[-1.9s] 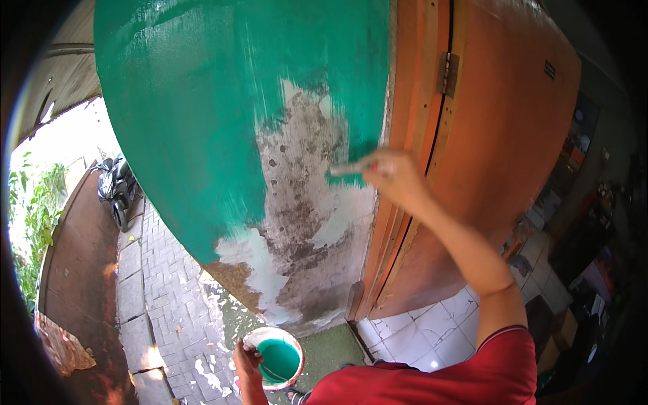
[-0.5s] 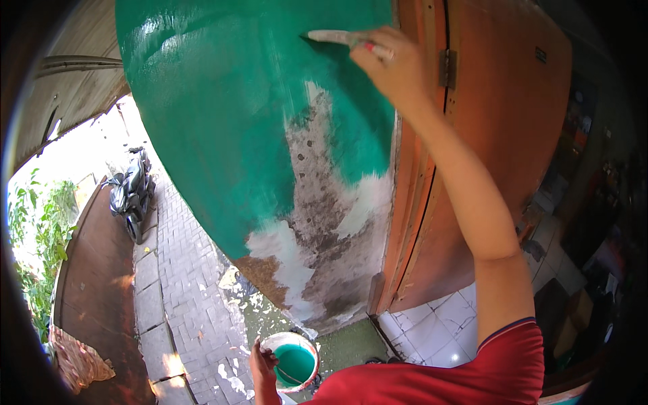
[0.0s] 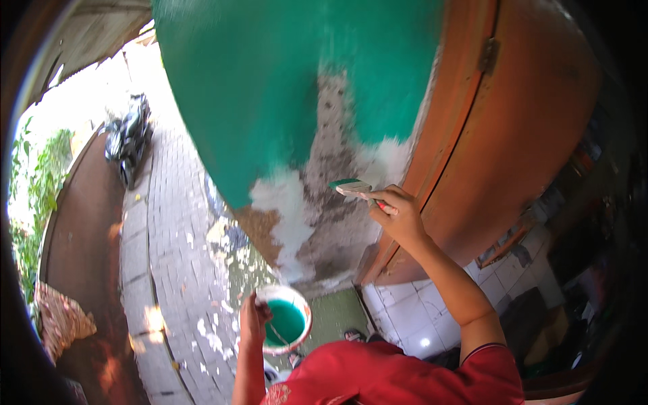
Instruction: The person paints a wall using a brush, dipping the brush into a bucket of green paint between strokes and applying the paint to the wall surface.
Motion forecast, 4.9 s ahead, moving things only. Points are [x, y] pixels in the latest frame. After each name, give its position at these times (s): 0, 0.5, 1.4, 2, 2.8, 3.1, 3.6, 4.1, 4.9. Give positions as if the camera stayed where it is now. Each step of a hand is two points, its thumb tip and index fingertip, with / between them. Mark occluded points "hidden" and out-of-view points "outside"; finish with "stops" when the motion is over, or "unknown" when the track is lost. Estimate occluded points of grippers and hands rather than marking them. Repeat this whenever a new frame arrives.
paintbrush: [361, 191] [291, 290] [296, 278] [316, 250] outside [349, 164] [333, 65] [324, 65] [394, 53]
bucket of green paint: [279, 319] [282, 306] [271, 305] [280, 295] [266, 318] [265, 318] [264, 325] [263, 328] [275, 324]
left hand: [252, 292]/[259, 298] [249, 267]/[265, 283] [242, 259]/[259, 274] [230, 259]/[246, 274] [232, 287]/[242, 300] [229, 292]/[238, 304] [234, 299]/[240, 309] [234, 304]/[240, 313] [244, 300]/[250, 309]
right hand: [371, 208]/[370, 197] [287, 289]/[297, 288] [301, 263]/[304, 271] [347, 244]/[338, 247] outside [354, 196]/[354, 174] [343, 62]/[357, 71] [330, 103]/[337, 83] [403, 81]/[404, 60]

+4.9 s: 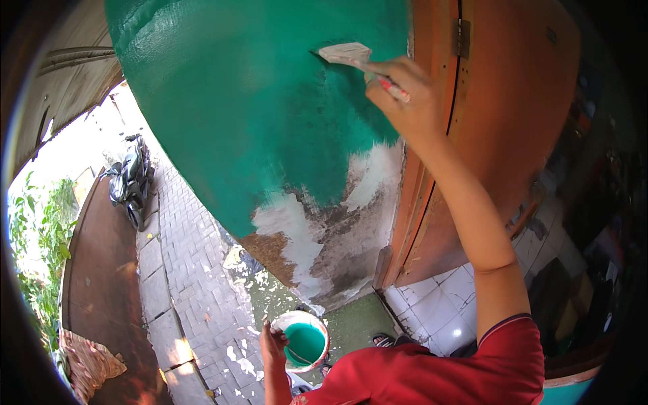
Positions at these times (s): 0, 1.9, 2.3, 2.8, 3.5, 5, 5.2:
paintbrush: [358, 62] [329, 304] [330, 301] [332, 283] [379, 243] [396, 218] [400, 195]
bucket of green paint: [299, 341] [317, 308] [318, 307] [318, 307] [325, 306] [321, 322] [321, 326]
left hand: [265, 323]/[272, 331] [287, 276]/[302, 290] [290, 272]/[306, 287] [283, 273]/[299, 287] [273, 287]/[289, 299] [274, 307]/[287, 319] [275, 308]/[287, 320]
right hand: [374, 87]/[370, 67] [319, 295]/[327, 294] [323, 290]/[332, 290] [336, 272]/[341, 279] [399, 245]/[395, 242] [403, 230]/[402, 220] [407, 208]/[404, 196]

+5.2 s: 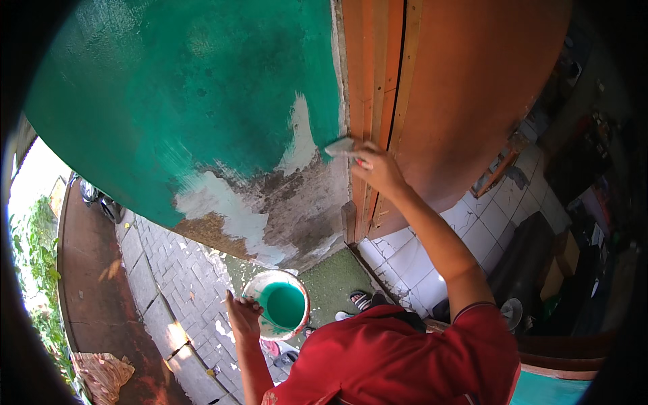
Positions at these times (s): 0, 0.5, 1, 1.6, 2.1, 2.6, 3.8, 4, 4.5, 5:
paintbrush: [346, 151] [357, 169] [354, 150] [354, 81] outside [347, 168] outside [353, 11] [342, 174] [325, 130]
right hand: [357, 166]/[352, 152] [367, 179]/[364, 169] [363, 162]/[360, 151] [364, 89]/[362, 79] outside [357, 186]/[354, 172] outside [362, 26]/[363, 15] [357, 182]/[354, 172] [342, 136]/[336, 126]

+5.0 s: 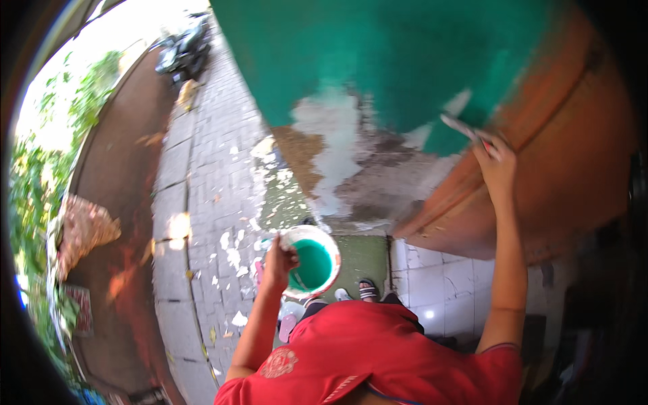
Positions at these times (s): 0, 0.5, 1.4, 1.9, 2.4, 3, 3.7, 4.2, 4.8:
paintbrush: [466, 131] [452, 142] [482, 88] [407, 183] [436, 137] [422, 150] [389, 186] [401, 135] [383, 149]
bucket of green paint: [308, 261] [313, 262] [315, 262] [321, 254] [316, 260] [313, 258] [315, 248] [305, 262] [298, 252]
left hand: [274, 235]/[282, 249] [275, 233]/[284, 248] [282, 231]/[288, 246] [287, 226]/[292, 241] [285, 230]/[290, 244] [283, 227]/[288, 242] [287, 220]/[292, 235] [281, 232]/[286, 246] [275, 224]/[280, 240]
right hand: [476, 146]/[476, 134] [450, 174]/[457, 154] [481, 127]/[490, 106] [409, 205]/[412, 191] [434, 171]/[442, 153] [424, 174]/[427, 157] [390, 204]/[393, 192] [400, 173]/[405, 156] [387, 173]/[390, 155]

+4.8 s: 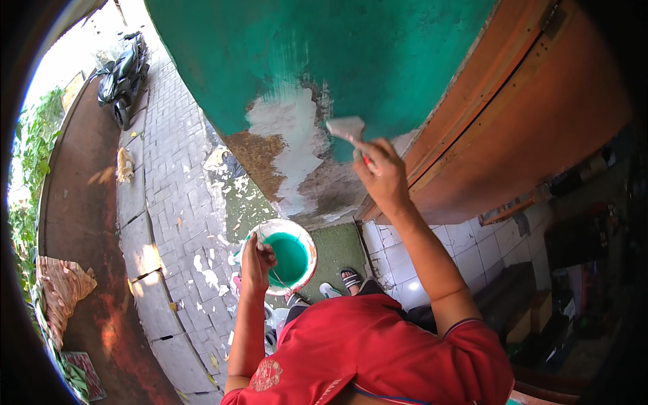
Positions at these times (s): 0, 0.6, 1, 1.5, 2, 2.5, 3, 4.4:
paintbrush: [351, 136] [337, 180] [351, 124] [281, 240] [279, 240] [279, 239] [291, 234] [332, 105]
bucket of green paint: [281, 256] [288, 251] [284, 250] [255, 247] [245, 250] [244, 252] [249, 247] [244, 269]
left hand: [252, 234]/[260, 248] [257, 224]/[266, 239] [256, 216]/[265, 230] [237, 204]/[249, 221] [227, 205]/[244, 223] [226, 206]/[239, 223] [225, 203]/[239, 220] [215, 242]/[224, 252]
right hand: [359, 159]/[360, 141] [342, 201]/[342, 187] [359, 158]/[359, 141] [288, 236]/[293, 239] [273, 230]/[281, 233] [277, 231]/[284, 237] [316, 225]/[308, 235] [352, 141]/[346, 121]

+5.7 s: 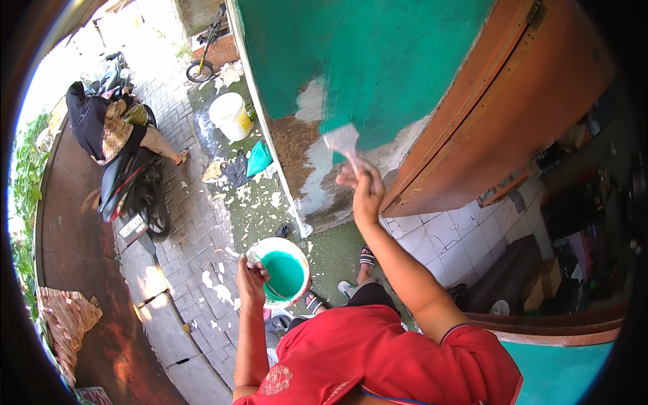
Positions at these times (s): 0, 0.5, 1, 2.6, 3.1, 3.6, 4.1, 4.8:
paintbrush: [346, 147] [340, 141] [335, 121] [318, 155] [301, 161] [295, 156] [293, 153] [301, 128]
bucket of green paint: [277, 272] [272, 274] [270, 278] [269, 283] [265, 285] stops
left hand: [242, 255]/[250, 265] [239, 259]/[247, 268] [239, 262]/[246, 272] [242, 270]/[249, 277] [240, 272]/[246, 280] stops
right hand: [361, 170]/[355, 160] [358, 148]/[348, 141] [354, 150]/[345, 137] [325, 183]/[321, 166] [310, 181]/[307, 167] [303, 187]/[299, 169] [299, 170]/[297, 156] [312, 164]/[306, 141]

